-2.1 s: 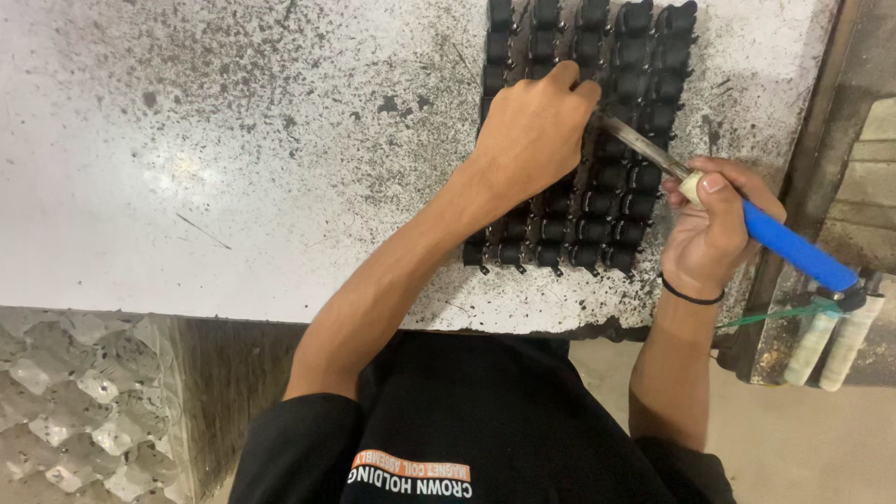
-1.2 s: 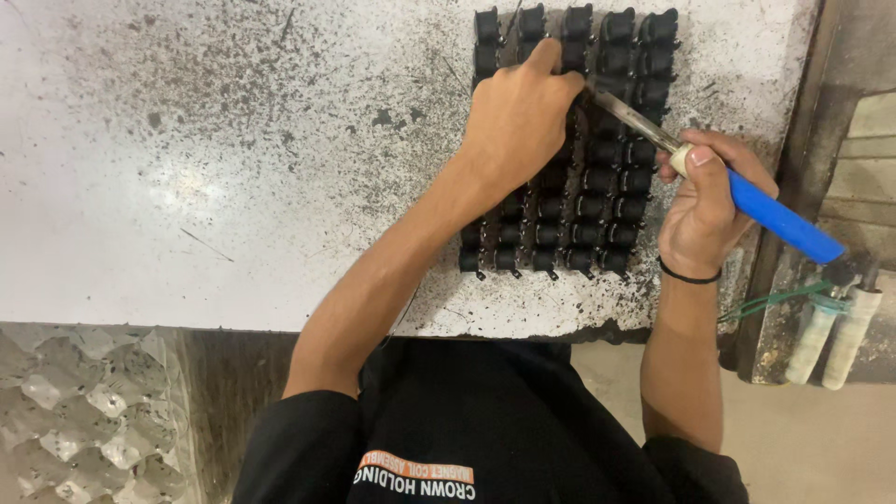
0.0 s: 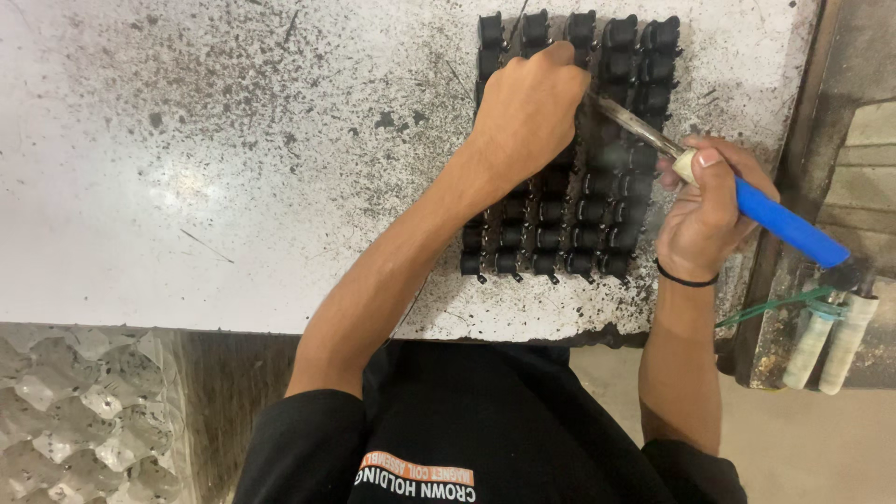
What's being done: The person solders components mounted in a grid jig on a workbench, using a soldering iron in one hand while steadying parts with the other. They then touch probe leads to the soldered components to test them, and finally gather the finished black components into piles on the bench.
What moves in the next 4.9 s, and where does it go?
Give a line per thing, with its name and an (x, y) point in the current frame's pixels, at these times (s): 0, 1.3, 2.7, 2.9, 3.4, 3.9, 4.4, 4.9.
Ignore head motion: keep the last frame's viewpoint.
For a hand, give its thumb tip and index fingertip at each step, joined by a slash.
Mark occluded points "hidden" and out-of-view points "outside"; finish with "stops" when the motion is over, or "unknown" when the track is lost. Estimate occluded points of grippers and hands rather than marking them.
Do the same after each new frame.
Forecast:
blue-handled soldering iron: (720, 185) (733, 153) (729, 148) (733, 147) (731, 145) (733, 132) (723, 126) (727, 126)
thin solder wire: hidden (393, 312) (406, 293) (407, 292) (404, 294) (408, 290) stops
left hand: (555, 98)/(561, 97) (562, 52)/(589, 29) (558, 61)/(576, 59) (559, 58)/(572, 57) (570, 53)/(591, 28) unknown
right hand: (716, 154)/(701, 144) (727, 126)/(715, 114) (721, 115)/(702, 107) (722, 111)/(704, 105) (725, 113)/(710, 104) (730, 100)/(715, 88) (711, 93)/(705, 79) (716, 90)/(704, 80)

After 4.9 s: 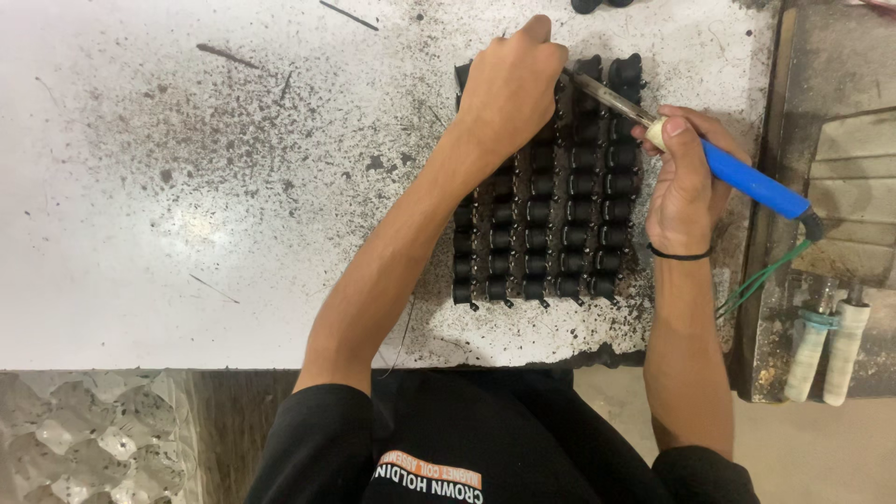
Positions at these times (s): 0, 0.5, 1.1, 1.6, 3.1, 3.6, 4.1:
blue-handled soldering iron: (692, 153) (694, 153) (690, 150) (705, 153) (771, 144) (751, 151) (750, 141)
right hand: (677, 121)/(666, 111) (689, 121)/(676, 111) (674, 120)/(668, 108) (696, 123)/(687, 114) (762, 110)/(745, 107) (728, 119)/(719, 109) (735, 110)/(718, 108)

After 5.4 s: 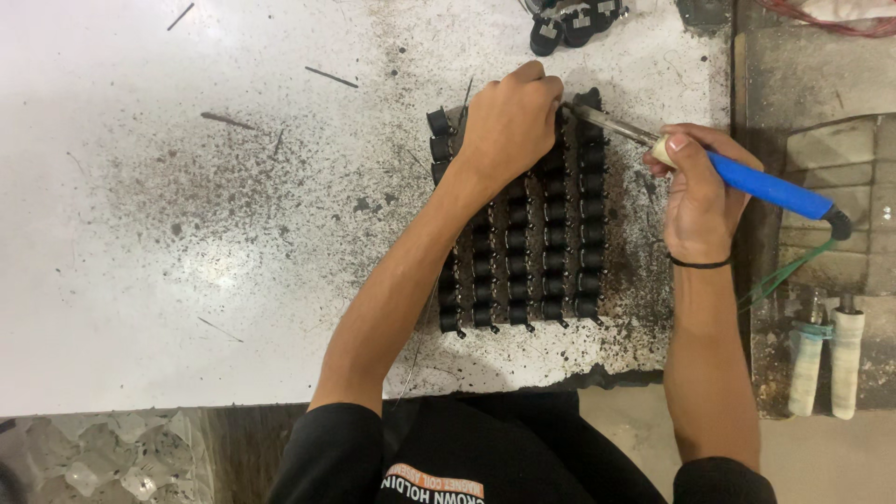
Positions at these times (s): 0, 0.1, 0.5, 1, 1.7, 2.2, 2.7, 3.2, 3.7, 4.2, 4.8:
blue-handled soldering iron: (703, 162) (705, 161) (705, 162) (715, 184) (720, 176) (717, 176) (719, 177) (715, 179) (733, 223) (715, 217) (722, 208)
left hand: (549, 102)/(549, 102) (549, 101)/(548, 103) (551, 102)/(550, 101) (544, 138)/(555, 128) (546, 135)/(551, 134) (543, 139)/(554, 132) (548, 135)/(551, 132) (549, 134)/(549, 131) (546, 155)/(551, 136) (547, 165)/(553, 161) (545, 163)/(553, 160)
right hand: (681, 138)/(671, 132) (683, 138)/(675, 130) (684, 136)/(677, 131) (691, 155)/(681, 148) (698, 149)/(685, 146) (699, 149)/(689, 152) (704, 147)/(694, 148) (691, 151)/(680, 150) (712, 189)/(702, 177) (689, 186)/(679, 180) (703, 180)/(693, 178)

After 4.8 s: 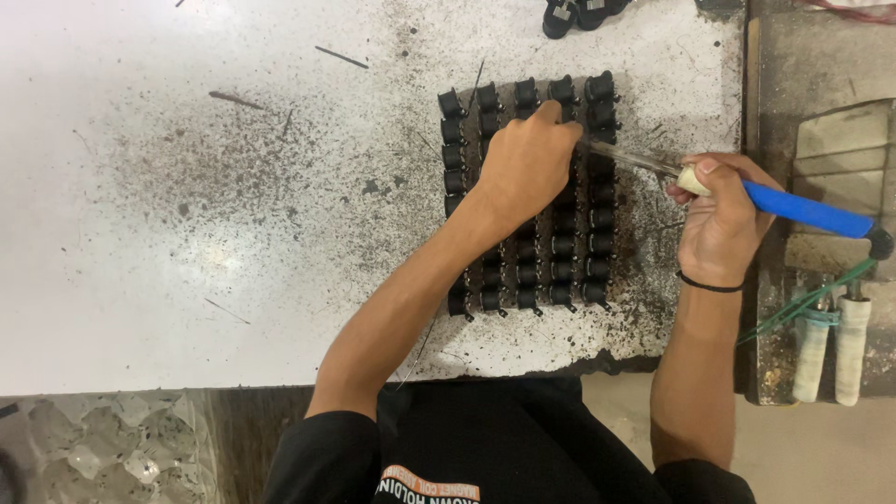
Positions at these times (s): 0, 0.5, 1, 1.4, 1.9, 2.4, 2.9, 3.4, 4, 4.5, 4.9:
blue-handled soldering iron: (734, 192) (731, 199) (733, 200) (757, 217) (719, 240) (719, 234) (718, 240) (721, 240) (735, 262) (712, 271) (717, 265)
thin solder wire: (428, 333) (437, 323) (434, 325) (431, 331) (432, 335) (435, 338) (436, 337) (435, 338) (434, 339) (432, 352) (430, 359)
left hand: (556, 147)/(564, 143) (559, 145)/(563, 146) (560, 143)/(560, 143) (564, 140)/(558, 132) (555, 180)/(568, 167) (560, 180)/(568, 173) (558, 176)/(566, 172) (561, 173)/(560, 175) (554, 179)/(554, 169) (556, 208)/(564, 198) (553, 211)/(567, 197)
right hand: (715, 164)/(705, 162) (705, 172)/(694, 166) (714, 172)/(702, 166) (743, 189)/(730, 181) (703, 214)/(691, 204) (705, 207)/(690, 201) (701, 213)/(691, 204) (705, 212)/(693, 205) (723, 236)/(714, 225) (695, 248)/(686, 235) (704, 237)/(691, 230)

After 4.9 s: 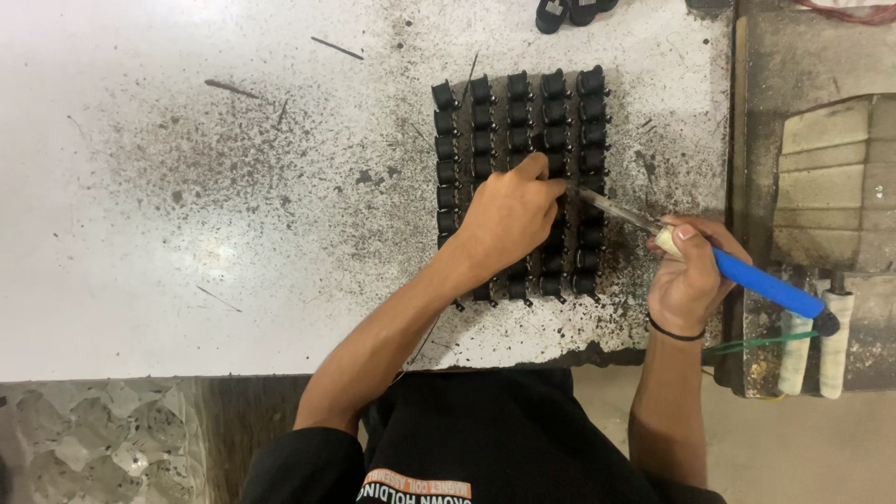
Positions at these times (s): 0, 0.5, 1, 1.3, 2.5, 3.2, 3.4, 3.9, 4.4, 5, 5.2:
blue-handled soldering iron: (703, 256) (700, 258) (699, 262) (704, 263) (701, 287) (691, 291) (691, 292) (686, 295) (697, 324) (696, 320) (701, 314)
left hand: (544, 202)/(558, 189) (549, 191)/(557, 187) (548, 192)/(552, 191) (549, 191)/(549, 193) (548, 229)/(557, 221) (543, 224)/(555, 213) (543, 223)/(554, 213) (544, 220)/(546, 213) (542, 249)/(550, 236) (545, 255)/(552, 245) (544, 256)/(554, 241)
right hand: (690, 229)/(679, 222) (689, 231)/(677, 224) (687, 237)/(675, 225) (693, 237)/(680, 226) (691, 265)/(681, 256) (681, 269)/(673, 258) (685, 268)/(679, 258) (676, 273)/(670, 267) (688, 307)/(680, 291) (684, 300)/(674, 284) (691, 290)/(679, 278)

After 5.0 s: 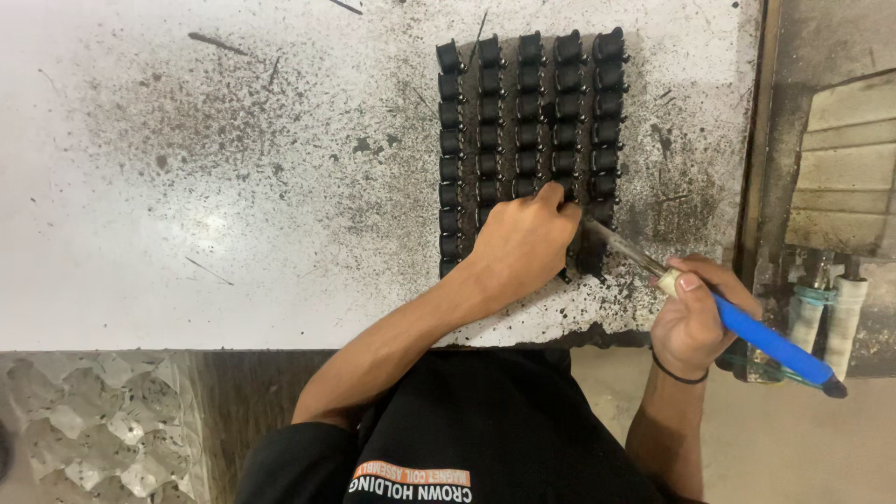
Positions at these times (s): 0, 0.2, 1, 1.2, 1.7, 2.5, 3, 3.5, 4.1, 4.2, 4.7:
blue-handled soldering iron: (706, 304) (711, 298) (709, 300) (709, 301) (700, 312) (702, 332) (705, 322) (703, 328) (699, 335) (700, 335) (693, 344)
left hand: (551, 233)/(559, 223) (551, 234)/(563, 219) (548, 226)/(557, 220) (549, 227)/(560, 218) (549, 226)/(559, 214) (547, 261)/(557, 247) stops
right hand: (695, 283)/(685, 267) (703, 273)/(690, 260) (702, 281)/(690, 267) (702, 282)/(684, 269) (681, 293)/(678, 274) (689, 314)/(679, 298) (698, 300)/(682, 291) (695, 308)/(678, 297) (691, 311)/(678, 299) (692, 312)/(679, 299) (686, 323)/(686, 312)

